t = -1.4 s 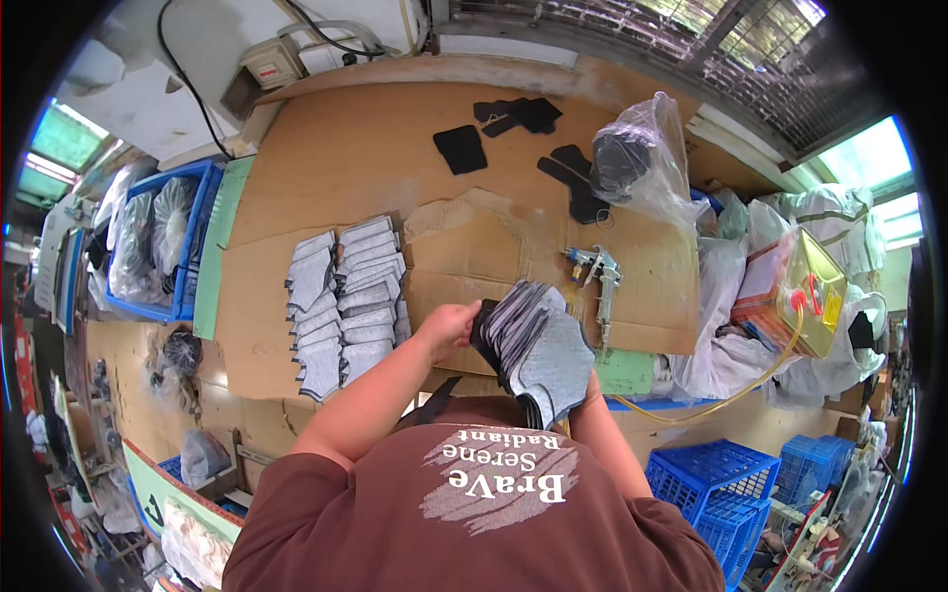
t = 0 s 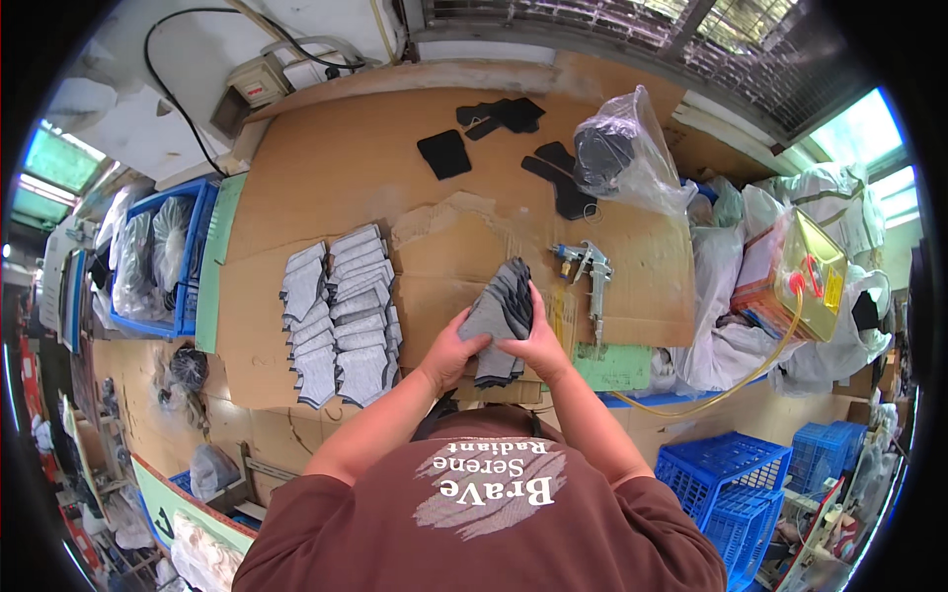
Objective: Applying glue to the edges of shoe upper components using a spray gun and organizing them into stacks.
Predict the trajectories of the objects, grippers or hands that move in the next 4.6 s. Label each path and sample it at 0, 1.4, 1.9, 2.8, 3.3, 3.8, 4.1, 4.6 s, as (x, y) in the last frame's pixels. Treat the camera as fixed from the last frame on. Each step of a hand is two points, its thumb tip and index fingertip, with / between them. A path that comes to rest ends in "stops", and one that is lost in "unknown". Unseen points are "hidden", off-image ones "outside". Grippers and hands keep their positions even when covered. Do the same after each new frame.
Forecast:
stack of grey fabric shoe pieces: (499, 318) (493, 344) (492, 338) (498, 329) stops
metal glue spray gun with yellow hose: (594, 271) (594, 271) (594, 271) (594, 271) (590, 267) (621, 285) (615, 306) (553, 343)
left hand: (489, 339)/(481, 313) (460, 343)/(453, 339) (466, 330)/(451, 317) (468, 301)/(470, 301) (479, 357)/(463, 358) (474, 359)/(464, 358) (475, 353)/(467, 351) (479, 351)/(471, 349)
right hand: (500, 344)/(526, 284) (497, 349)/(529, 321) (501, 337)/(533, 325) (518, 298)/(532, 293) (588, 301)/(598, 289) (616, 317)/(607, 299) (608, 341)/(594, 321) (544, 377)/(536, 363)

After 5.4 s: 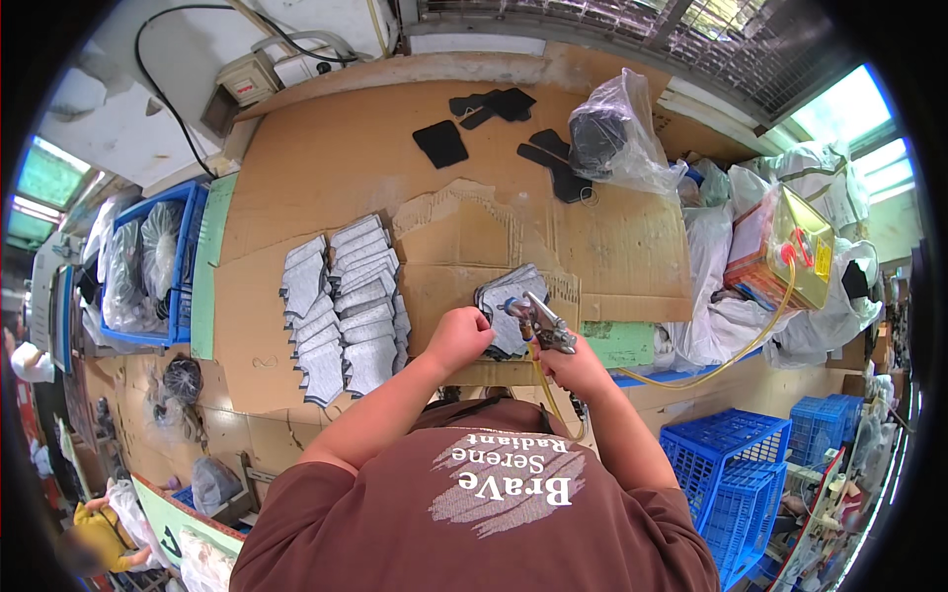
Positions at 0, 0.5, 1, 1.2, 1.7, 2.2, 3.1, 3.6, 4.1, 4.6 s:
metal glue spray gun with yellow hose: (547, 324) (554, 322) (584, 317) (579, 315) (572, 321) (568, 330) (551, 332) (557, 325) (571, 319) (580, 318)
grey fabric shoe piece: (507, 312) (507, 312) (512, 314) (508, 306) (311, 302) (305, 289) stops
grey fabric shoe piece: hidden hidden hidden hidden hidden hidden (508, 312) (508, 312) (512, 315) (467, 284)
left hand: (491, 334)/(484, 334) (491, 334)/(483, 334) (490, 333)/(483, 331) (484, 332)/(477, 330) (301, 326)/(300, 326) (298, 300)/(293, 299) (503, 348)/(486, 333) (502, 348)/(487, 336) (501, 352)/(486, 344) (443, 317)/(438, 317)
right hand: (536, 350)/(536, 350) (540, 349)/(540, 346) (567, 347)/(565, 337) (570, 354)/(561, 336) (569, 359)/(557, 336) (563, 362)/(554, 352) (545, 357)/(541, 351) (549, 352)/(545, 342) (562, 349)/(555, 336) (574, 355)/(564, 333)

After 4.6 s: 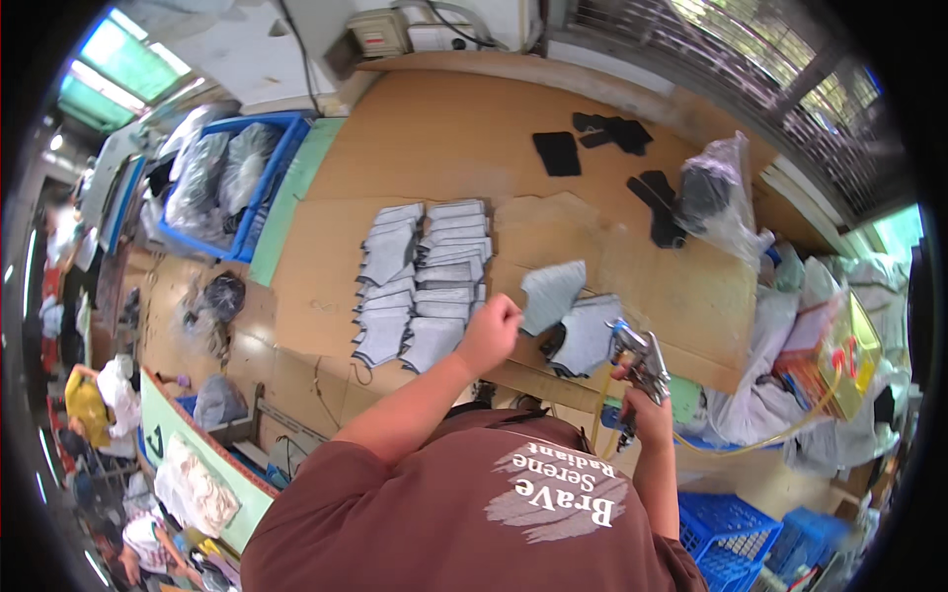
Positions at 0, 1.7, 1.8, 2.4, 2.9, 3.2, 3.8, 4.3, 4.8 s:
metal glue spray gun with yellow hose: (644, 360) (619, 357) (623, 356) (641, 356) (630, 357) (615, 361) (628, 356) (610, 360) (646, 356)
grey fabric shoe piece: (551, 295) (384, 269) (384, 269) (384, 269) hidden hidden hidden hidden hidden
grey fabric shoe piece: hidden (578, 335) (578, 335) (500, 293) (383, 279) stops
grey fabric shoe piece: hidden hidden hidden hidden hidden hidden (579, 333) (579, 333) (542, 316)
left hand: (517, 319)/(512, 317) (558, 363)/(546, 355) (558, 363)/(546, 355) (463, 307)/(460, 299) (360, 290)/(354, 284) (533, 349)/(522, 343) (560, 362)/(548, 357) (560, 360)/(549, 357) (498, 331)/(495, 319)
right hand: (628, 393)/(625, 368) (606, 385)/(599, 372) (608, 384)/(601, 372) (625, 388)/(620, 368) (617, 388)/(609, 368) (602, 386)/(597, 378) (615, 382)/(610, 373) (601, 384)/(596, 373) (631, 384)/(626, 366)

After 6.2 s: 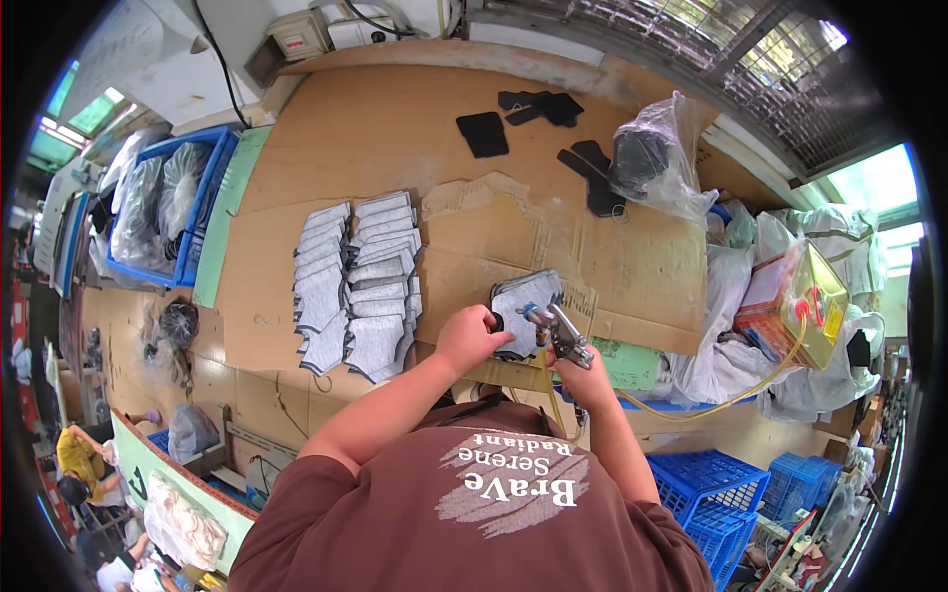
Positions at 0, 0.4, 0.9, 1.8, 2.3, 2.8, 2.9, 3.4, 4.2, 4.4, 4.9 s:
metal glue spray gun with yellow hose: (564, 334) (581, 326) (576, 330) (565, 335) (584, 325) (583, 326) (580, 325) (557, 339) (584, 325) stops
grey fabric shoe piece: (520, 317) (521, 316) (328, 307) (317, 310) (317, 310) hidden hidden hidden hidden hidden hidden
grey fabric shoe piece: hidden hidden hidden (522, 315) (517, 313) (325, 328) (325, 327) (320, 326) (320, 326) (320, 326) hidden
grey fabric shoe piece: hidden hidden hidden hidden hidden hidden hidden hidden (525, 317) (517, 314) (322, 333)
left hand: (509, 338)/(488, 331) (503, 336)/(490, 334) (316, 323)/(312, 314) (509, 349)/(496, 342) (490, 341)/(484, 339) (308, 344)/(308, 334) (308, 344)/(306, 334) (430, 330)/(428, 326) (508, 352)/(497, 346) (497, 346)/(489, 343) (311, 355)/(310, 343)
right hand: (557, 364)/(549, 353) (568, 353)/(562, 345) (569, 363)/(557, 345) (557, 363)/(550, 355) (577, 355)/(568, 339) (574, 359)/(564, 337) (572, 361)/(561, 336) (551, 368)/(546, 360) (572, 354)/(566, 338) stops

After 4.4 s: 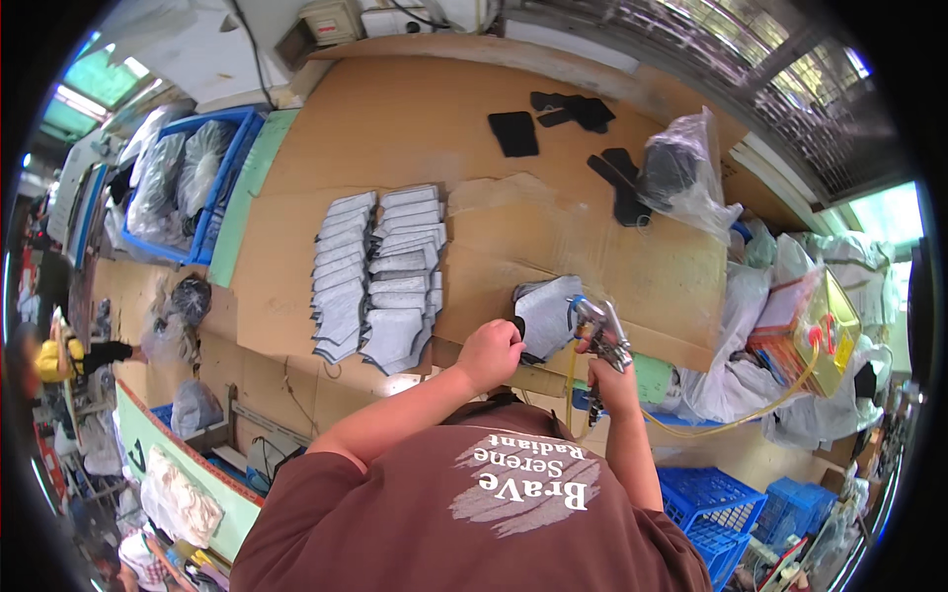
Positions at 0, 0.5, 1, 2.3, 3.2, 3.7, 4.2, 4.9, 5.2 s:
metal glue spray gun with yellow hose: (604, 333) (606, 332) (590, 340) (611, 337) (591, 344) (578, 347) (608, 338) (599, 342) (588, 345)
grey fabric shoe piece: (544, 318) (343, 319) stops
grey fabric shoe piece: hidden hidden hidden (550, 321) (411, 219) (410, 220) (410, 220) hidden hidden
grey fabric shoe piece: hidden hidden hidden hidden hidden (542, 319) (547, 321) (411, 232) (412, 234)
left hand: (518, 348)/(510, 344) (328, 339)/(328, 327) (350, 322)/(347, 317) (528, 351)/(519, 339) (387, 244)/(382, 236) (531, 349)/(516, 338) (527, 348)/(515, 338) (389, 247)/(383, 248) (428, 268)/(418, 271)
right hand: (593, 363)/(589, 338) (595, 366)/(588, 340) (581, 372)/(571, 355) (594, 368)/(591, 342) (579, 376)/(571, 356) (569, 374)/(561, 360) (593, 365)/(590, 346) (587, 374)/(577, 352) (577, 375)/(570, 357)

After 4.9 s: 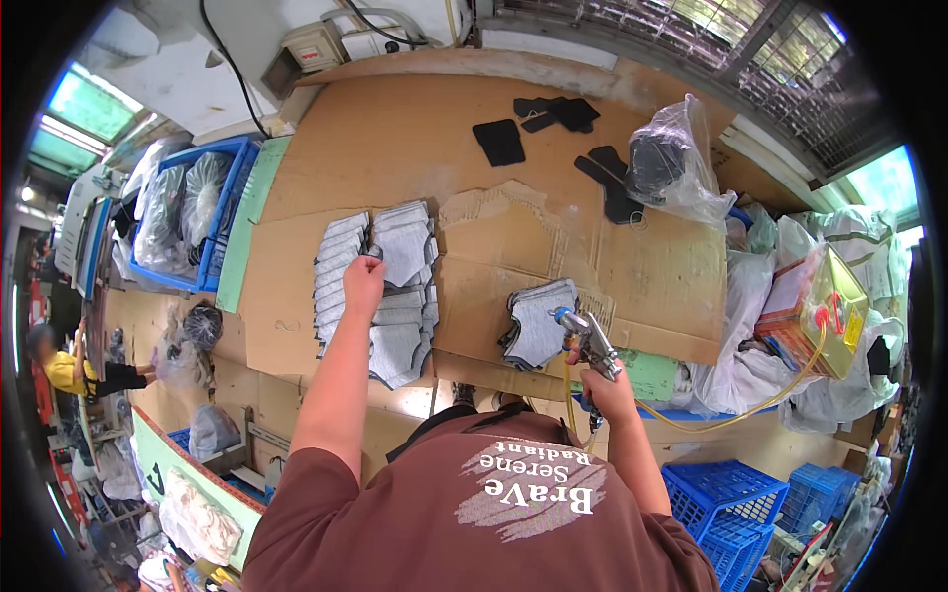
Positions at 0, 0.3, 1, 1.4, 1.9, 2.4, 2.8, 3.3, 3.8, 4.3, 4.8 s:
metal glue spray gun with yellow hose: (594, 342) (583, 346) (595, 343) (605, 342) (582, 345) (573, 348) (600, 340) (598, 342) (598, 345) (574, 344) (579, 342)
grey fabric shoe piece: hidden hidden (540, 326) (491, 289) (400, 264) (400, 264) (400, 264) (400, 264) hidden hidden hidden
grey fabric shoe piece: hidden hidden hidden hidden hidden (536, 323) (539, 325) (538, 326) (405, 275) (398, 279) (398, 279)
left hand: (383, 265)/(378, 266) (421, 283)/(411, 286) (519, 357)/(508, 351) (455, 305)/(449, 303) (432, 298)/(423, 298) (522, 361)/(510, 349) (518, 358)/(509, 350) (512, 348)/(507, 347) (379, 293)/(377, 292) (519, 357)/(506, 345) unknown

